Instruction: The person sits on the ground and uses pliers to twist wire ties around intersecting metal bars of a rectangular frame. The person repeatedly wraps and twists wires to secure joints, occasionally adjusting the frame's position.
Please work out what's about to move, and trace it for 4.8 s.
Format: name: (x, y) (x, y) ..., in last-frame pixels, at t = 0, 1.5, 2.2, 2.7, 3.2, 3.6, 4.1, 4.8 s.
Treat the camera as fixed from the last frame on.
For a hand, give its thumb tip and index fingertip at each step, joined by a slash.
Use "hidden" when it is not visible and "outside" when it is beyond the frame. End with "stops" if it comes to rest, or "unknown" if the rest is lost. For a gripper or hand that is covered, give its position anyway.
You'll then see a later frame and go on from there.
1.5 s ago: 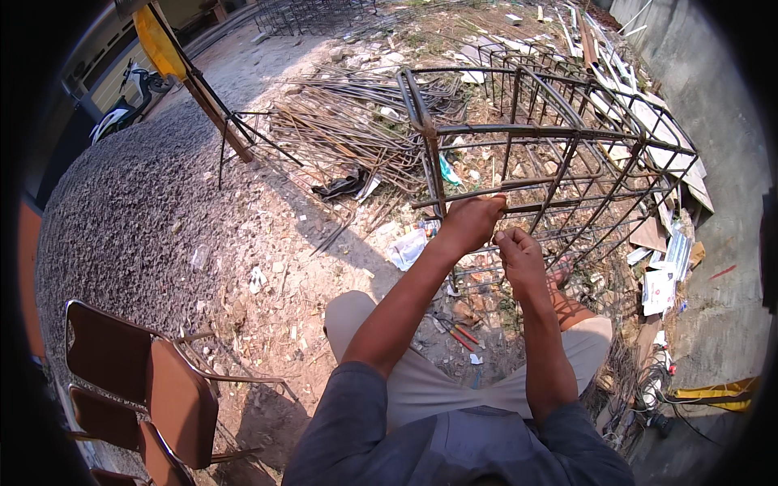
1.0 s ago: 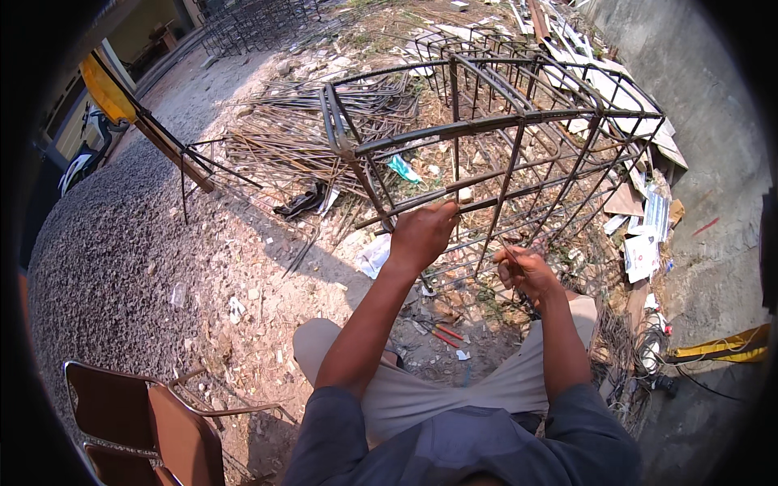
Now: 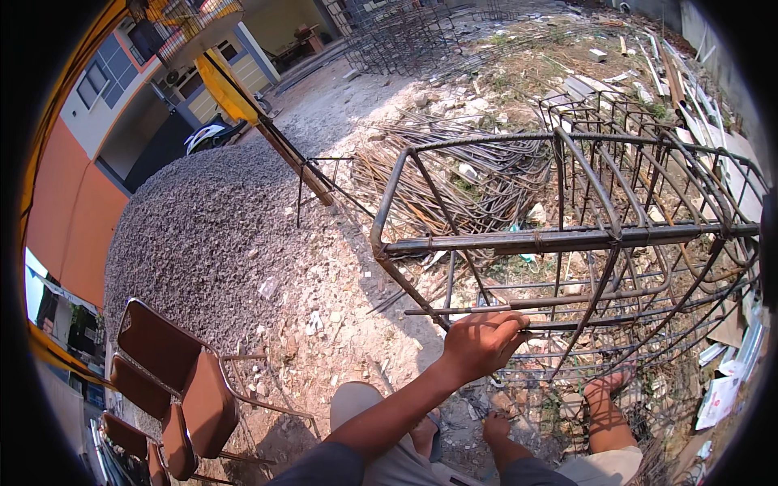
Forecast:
orange-handled pliers: hidden (488, 431) (537, 409) (559, 394) (564, 381) (583, 361) (536, 408) (561, 382)
left hand: (524, 334)/(523, 323) (527, 348)/(527, 321) (510, 342)/(528, 319) (509, 345)/(526, 321) (509, 345)/(527, 324) (516, 345)/(534, 325) (514, 340)/(533, 326) (530, 335)/(531, 323)
right hand: (487, 423)/(494, 415) (473, 437)/(478, 421) (536, 422)/(551, 398) (567, 404)/(582, 378) (579, 387)/(598, 374) (602, 371)/(613, 355) (547, 410)/(536, 424) (572, 397)/(587, 389)

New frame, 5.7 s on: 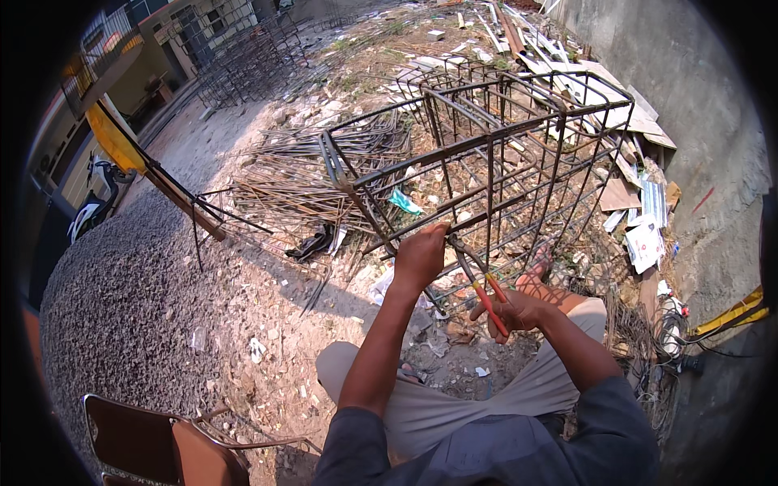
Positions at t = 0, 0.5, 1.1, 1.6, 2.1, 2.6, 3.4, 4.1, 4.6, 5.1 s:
orange-handled pliers: (479, 278) (495, 248) (490, 260) (478, 276) (478, 270) (476, 271) (483, 271) (468, 315) (471, 332) (447, 360)
right hand: (491, 306)/(483, 313) (513, 265)/(518, 248) (499, 276)/(505, 274) (481, 310)/(485, 287) (487, 306)/(485, 290) (475, 295)/(481, 304) (495, 289)/(504, 271) (463, 329)/(461, 331) (472, 346)/(480, 347) (468, 352)/(471, 347)

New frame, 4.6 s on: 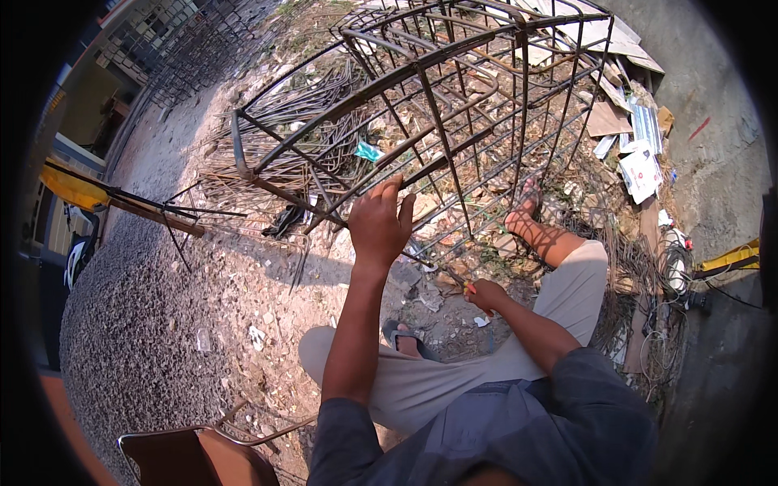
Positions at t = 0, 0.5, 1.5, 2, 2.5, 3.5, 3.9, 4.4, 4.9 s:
orange-handled pliers: (462, 283) (443, 313) stops
thin tie wire: hidden hidden hidden (434, 275) (405, 264) (346, 234) (338, 223) (333, 218) hidden
left hand: (410, 194)/(399, 180) (410, 198)/(396, 187) (307, 225)/(304, 212) (308, 201)/(329, 219) (308, 204)/(325, 209) (315, 206)/(307, 200) (324, 205)/(333, 205) (323, 206)/(330, 201) (331, 209)/(334, 198)
right hand: (465, 298)/(473, 298) (463, 302)/(466, 297) (456, 293)/(461, 294) (440, 279)/(433, 279) (415, 267)/(410, 264) (354, 240)/(352, 243) (346, 225)/(344, 226) (333, 225)/(330, 207) (311, 211)/(303, 193)

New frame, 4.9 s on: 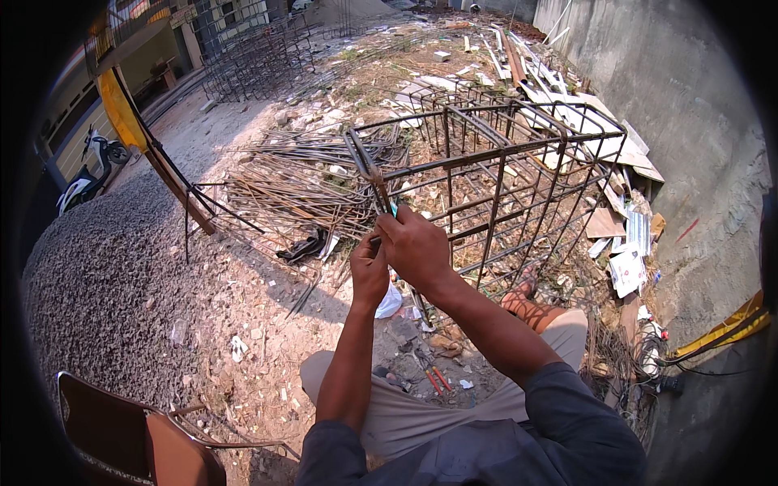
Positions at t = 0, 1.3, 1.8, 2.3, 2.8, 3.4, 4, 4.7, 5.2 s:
thin tie wire: hidden (386, 233) (398, 244) (406, 238) (399, 234) (397, 237) (395, 231) (401, 237) (398, 237)
right hand: (382, 232)/(380, 215) (391, 234)/(394, 227) (405, 248)/(406, 243) (420, 238)/(416, 239) (410, 233)/(418, 237) (406, 233)/(416, 244) (403, 231)/(413, 240) (411, 232)/(412, 239) (404, 229)/(402, 229)

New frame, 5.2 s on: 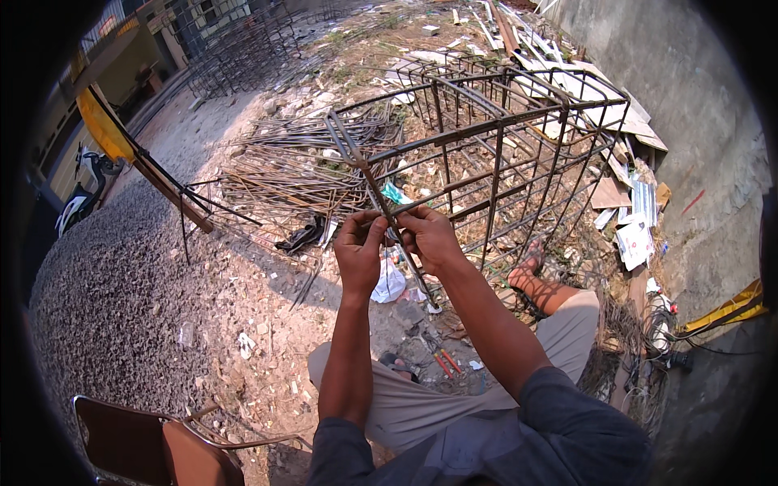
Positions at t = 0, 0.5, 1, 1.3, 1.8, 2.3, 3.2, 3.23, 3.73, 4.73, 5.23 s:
thin tie wire: (393, 222) (394, 222) (396, 221) (395, 216) (392, 220) (393, 228) (388, 246) (390, 246) (403, 217) (405, 236) hidden
left hand: (380, 219)/(380, 214) (383, 223)/(383, 214) (396, 225)/(384, 215) (395, 222)/(382, 214) (393, 223)/(381, 209) (393, 233)/(389, 216) (388, 227)/(393, 216) (389, 227)/(394, 215) (390, 230)/(395, 216) (385, 229)/(390, 217) (385, 226)/(379, 212)
right hand: (399, 213)/(397, 213) (404, 210)/(389, 208) (390, 183)/(386, 204) (387, 193)/(387, 203) (397, 215)/(402, 215) (398, 230)/(400, 224) (386, 264)/(383, 267) (389, 263)/(386, 265) (416, 214)/(420, 213) (420, 233)/(421, 244) (449, 307)/(454, 313)

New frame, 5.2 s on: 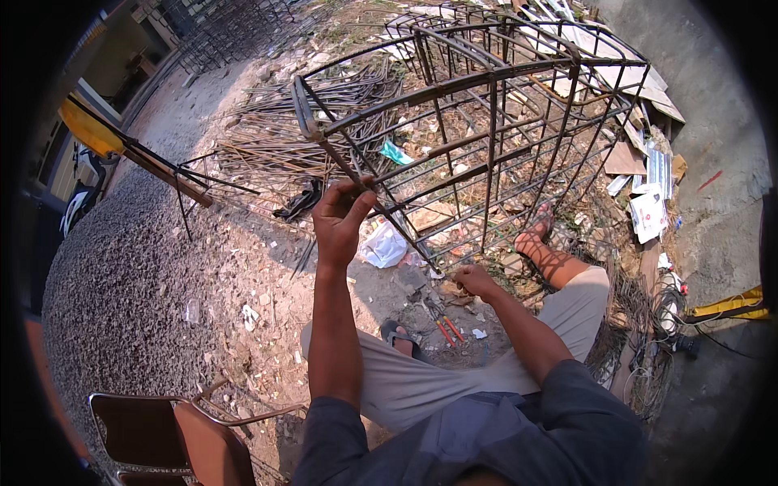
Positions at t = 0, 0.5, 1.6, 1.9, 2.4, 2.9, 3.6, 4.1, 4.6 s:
orange-handled pliers: (444, 323) (436, 326) (449, 276) (453, 213) (434, 216) (431, 235) (430, 258) (428, 251) (431, 238)
left hand: (367, 198)/(362, 182) (365, 220)/(358, 202) (364, 194)/(369, 178) (369, 192)/(373, 178) (373, 190)/(378, 175) (372, 193)/(379, 181) (371, 194)/(375, 182) stops
right hand: (450, 275)/(455, 282) (435, 338)/(446, 330) (452, 295)/(456, 297) (469, 237)/(465, 196) (463, 226)/(446, 190) (447, 253)/(461, 257) (444, 291)/(435, 281) (443, 251)/(440, 272) (451, 271)/(461, 236)

